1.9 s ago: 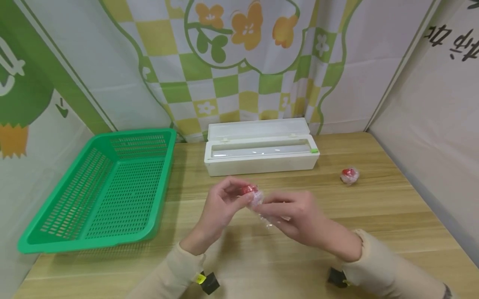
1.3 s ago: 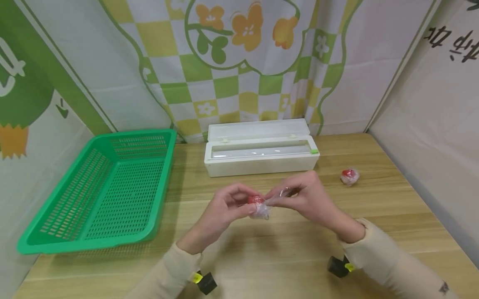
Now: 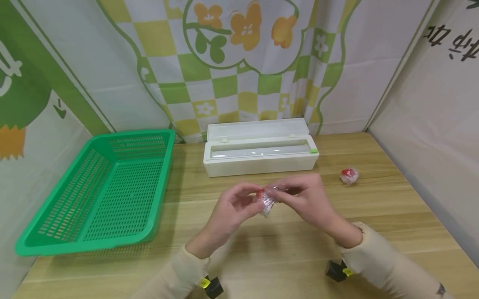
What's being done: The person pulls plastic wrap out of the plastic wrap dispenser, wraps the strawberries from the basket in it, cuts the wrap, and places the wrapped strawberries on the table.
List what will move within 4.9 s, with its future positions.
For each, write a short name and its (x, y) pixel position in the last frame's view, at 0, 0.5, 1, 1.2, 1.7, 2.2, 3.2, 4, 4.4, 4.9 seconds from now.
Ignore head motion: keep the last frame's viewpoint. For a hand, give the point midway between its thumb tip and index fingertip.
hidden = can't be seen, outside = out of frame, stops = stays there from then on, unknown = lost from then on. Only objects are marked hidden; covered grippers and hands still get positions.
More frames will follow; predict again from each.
plastic-wrapped strawberry: (264, 200) (261, 198) (259, 196) (259, 194) (258, 195) (259, 189) (259, 192) (253, 193) stops

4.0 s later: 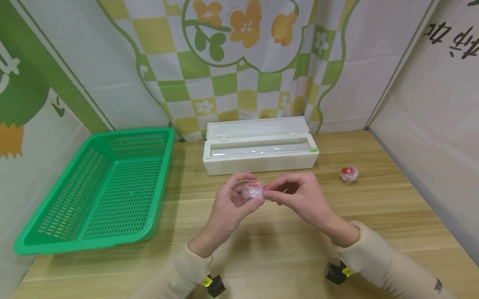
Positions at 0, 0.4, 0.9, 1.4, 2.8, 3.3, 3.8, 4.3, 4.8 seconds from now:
plastic-wrapped strawberry: (253, 191) (253, 192) (254, 191) (255, 191) (255, 193) (260, 200) (264, 192) stops

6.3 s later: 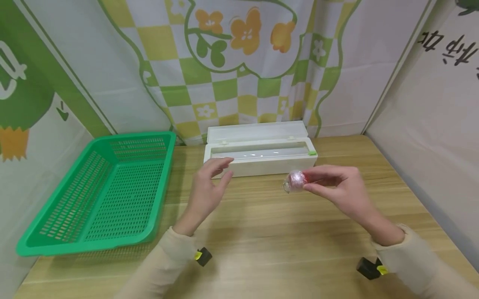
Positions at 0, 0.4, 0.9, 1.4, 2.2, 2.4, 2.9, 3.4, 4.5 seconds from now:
plastic-wrapped strawberry: (296, 180) (327, 173) (350, 179) (354, 194) stops
left hand: (227, 166) (217, 166) (212, 168) stops
right hand: (296, 180) (327, 174) (348, 179) (351, 191) (351, 190) (351, 188) (351, 191) (351, 188) (354, 188)

